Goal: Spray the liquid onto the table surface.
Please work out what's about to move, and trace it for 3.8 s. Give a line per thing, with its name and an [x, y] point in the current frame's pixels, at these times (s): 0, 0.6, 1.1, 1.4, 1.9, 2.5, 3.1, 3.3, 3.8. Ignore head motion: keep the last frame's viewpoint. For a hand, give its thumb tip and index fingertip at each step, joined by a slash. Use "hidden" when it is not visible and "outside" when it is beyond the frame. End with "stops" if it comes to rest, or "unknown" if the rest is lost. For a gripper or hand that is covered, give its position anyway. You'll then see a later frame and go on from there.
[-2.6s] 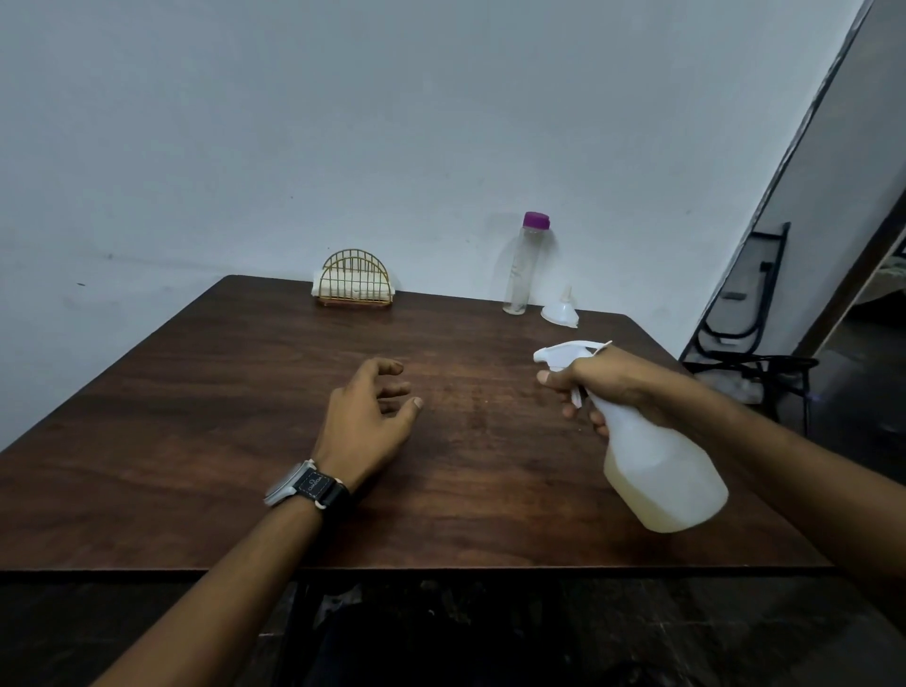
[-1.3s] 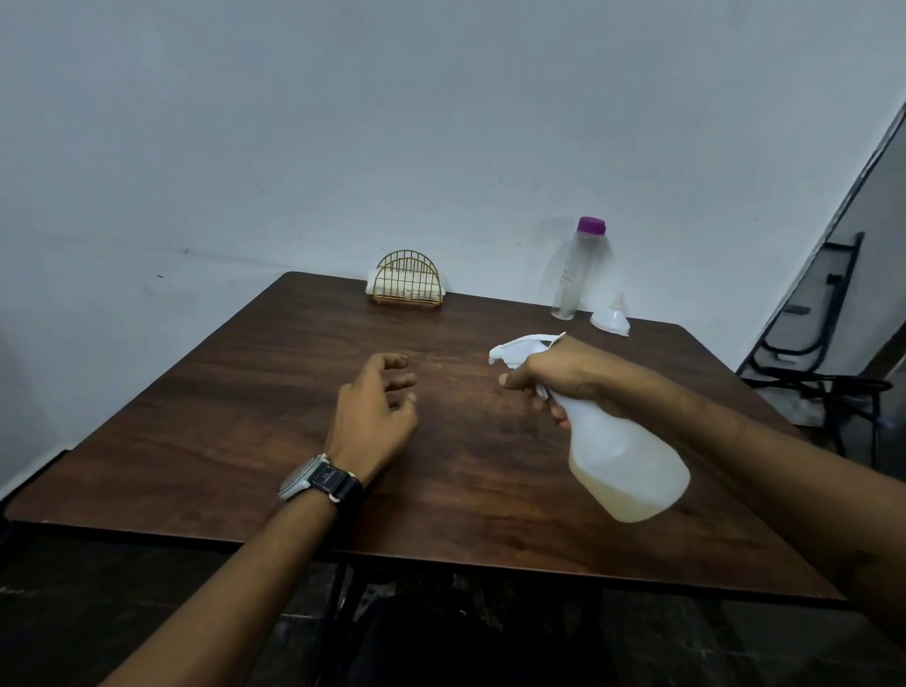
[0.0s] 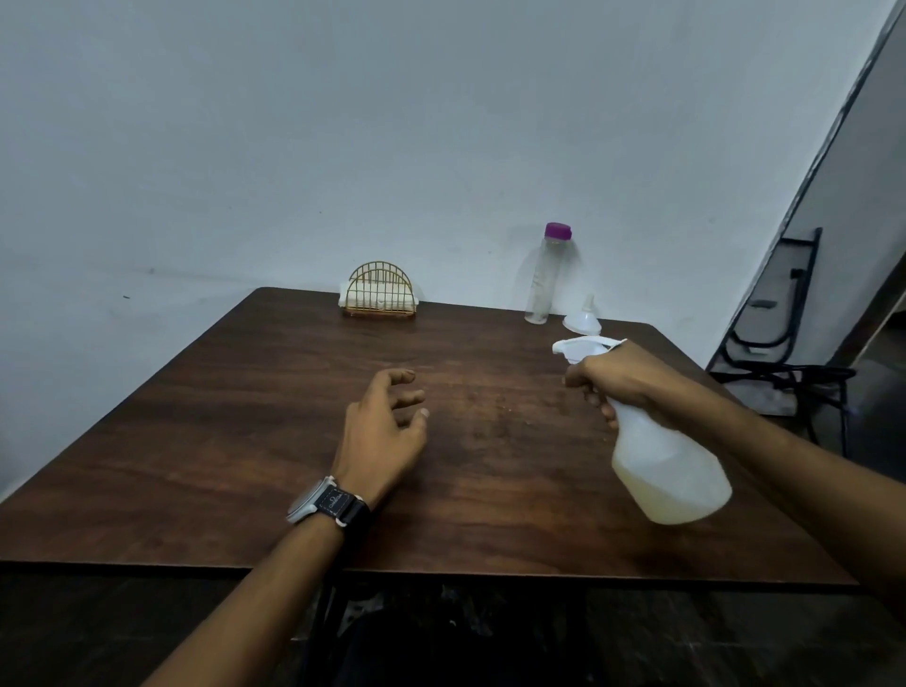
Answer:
white spray bottle: [654, 448] [640, 477] [630, 490] [641, 491] [647, 464] [633, 464] [630, 447] [630, 433] [661, 463]
left hand: [423, 411]/[412, 374] [520, 349]/[513, 303] [533, 339]/[544, 291] [536, 319]/[520, 295] [417, 357]/[398, 327] [411, 381]/[401, 350] [412, 387]/[398, 353] [417, 387]/[404, 353] [437, 385]/[423, 350]
right hand: [571, 382]/[576, 375] [543, 395]/[545, 413] [531, 402]/[538, 424] [535, 400]/[535, 412] [565, 394]/[567, 401] [545, 398]/[558, 411] [556, 371]/[576, 382] [569, 351]/[573, 364] [588, 380]/[609, 388]

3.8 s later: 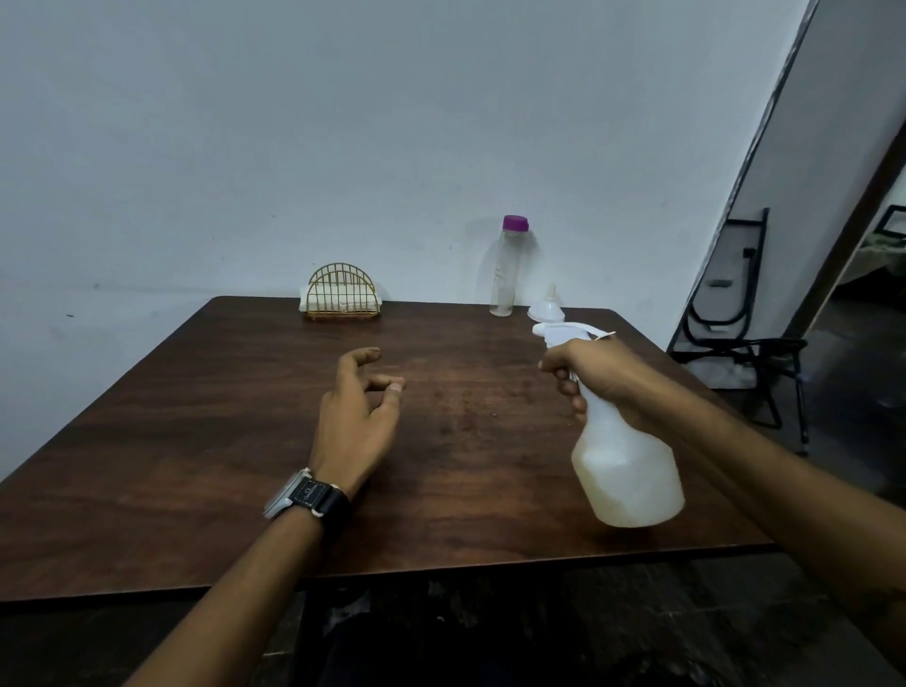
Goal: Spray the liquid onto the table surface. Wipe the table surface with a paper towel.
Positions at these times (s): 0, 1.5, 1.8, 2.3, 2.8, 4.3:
white spray bottle: [616, 443] [440, 448] [460, 421] [671, 361] [663, 363] [414, 273]
left hand: [395, 385]/[379, 350] [285, 394]/[289, 358] [294, 398]/[283, 363] [379, 391]/[370, 363] [405, 390]/[396, 362] [360, 366]/[348, 342]
right hand: [544, 369]/[563, 375] [381, 391]/[389, 402] [434, 356]/[429, 353] [659, 292]/[666, 293] [658, 290]/[662, 304] [430, 268]/[441, 266]

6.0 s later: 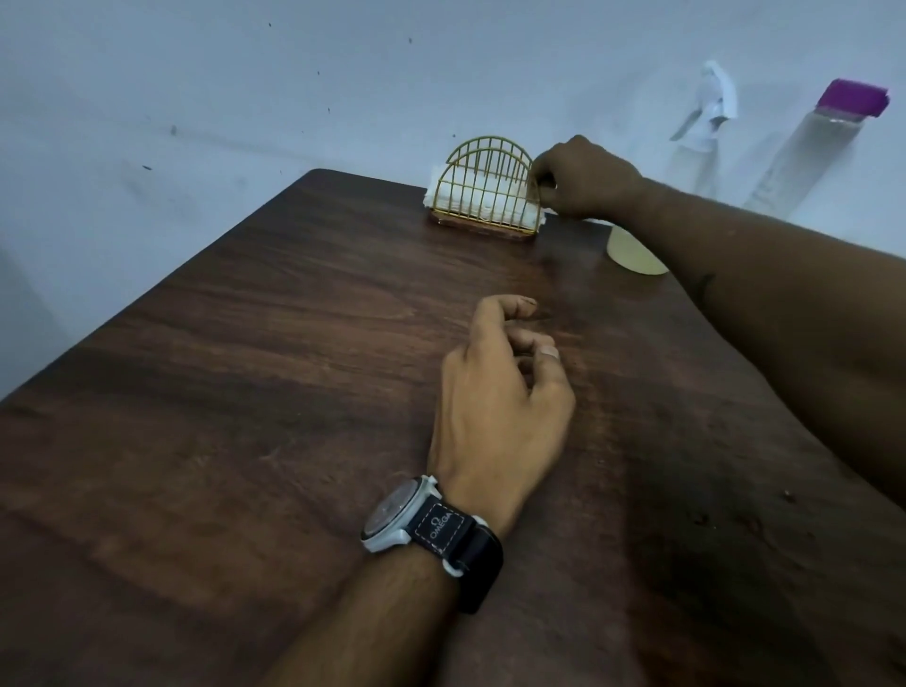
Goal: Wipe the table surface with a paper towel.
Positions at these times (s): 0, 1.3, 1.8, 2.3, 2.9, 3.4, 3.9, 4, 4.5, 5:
white paper towel: hidden hidden hidden [478, 172] [735, 230] [755, 523] [510, 372] [535, 362] outside [540, 371]
left hand: [554, 342]/[544, 301] [553, 340]/[544, 300] [558, 339]/[546, 299] [547, 340]/[538, 301] [549, 333]/[531, 299] [556, 354]/[542, 312] [444, 343]/[442, 305] [454, 343]/[448, 305] [454, 344]/[449, 308] [446, 340]/[451, 304]
right hand: [537, 197]/[535, 197] [445, 175]/[432, 166] unknown

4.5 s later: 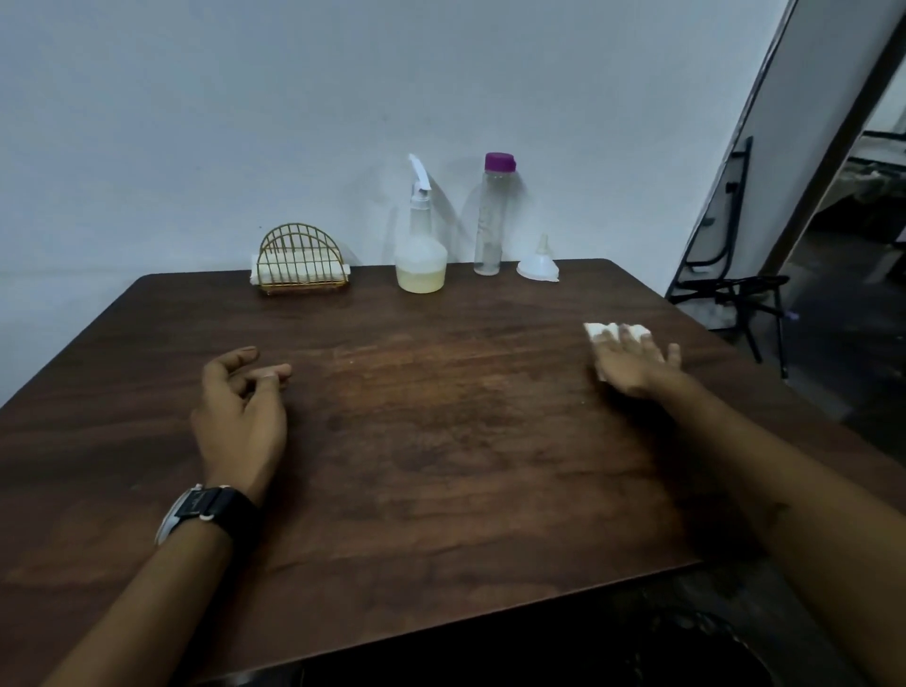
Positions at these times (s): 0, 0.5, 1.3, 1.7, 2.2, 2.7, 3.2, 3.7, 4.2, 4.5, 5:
white paper towel: [616, 340] [340, 376] [560, 388] [384, 445] [666, 431] [411, 474] [671, 413] [352, 407] [657, 350] [382, 334] [534, 339]
left hand: [261, 372]/[253, 351] [251, 370]/[250, 348] [291, 366]/[294, 370] [285, 409]/[289, 403] [344, 431]/[328, 406] [329, 425]/[320, 408] [360, 436]/[336, 406] [328, 427]/[320, 407] [326, 416]/[316, 387] [313, 408]/[300, 381] [305, 411]/[288, 381]
right hand: [598, 340]/[602, 327] [334, 387]/[333, 363] [534, 395]/[526, 377] [369, 481]/[360, 431] [649, 445]/[647, 410] [403, 520]/[396, 460] [649, 431]/[652, 398] [350, 441]/[341, 396] [627, 349]/[640, 339] [357, 344]/[364, 327] [518, 349]/[522, 328]

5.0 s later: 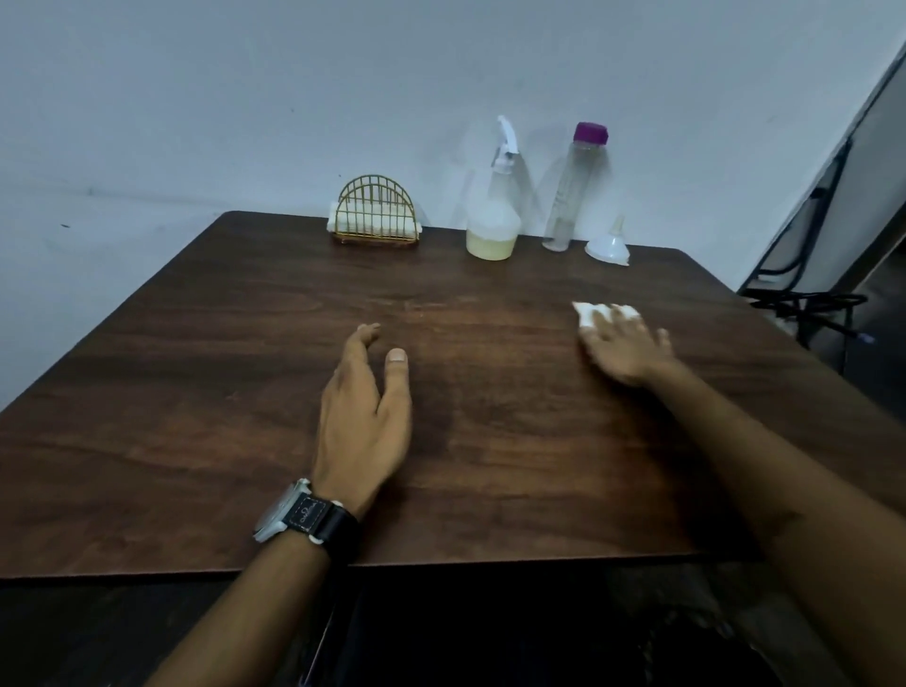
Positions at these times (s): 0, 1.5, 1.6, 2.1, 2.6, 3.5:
white paper towel: [604, 317] [508, 448] [487, 451] [623, 419] [779, 438] outside
left hand: [394, 348]/[376, 319] [516, 410]/[487, 375] [491, 418]/[472, 384] [548, 387]/[551, 358] [745, 378]/[746, 351] outside
right hand: [587, 324]/[591, 305] [461, 529]/[481, 441] [445, 534]/[462, 441] [671, 390]/[600, 363] [837, 431]/[829, 411] outside

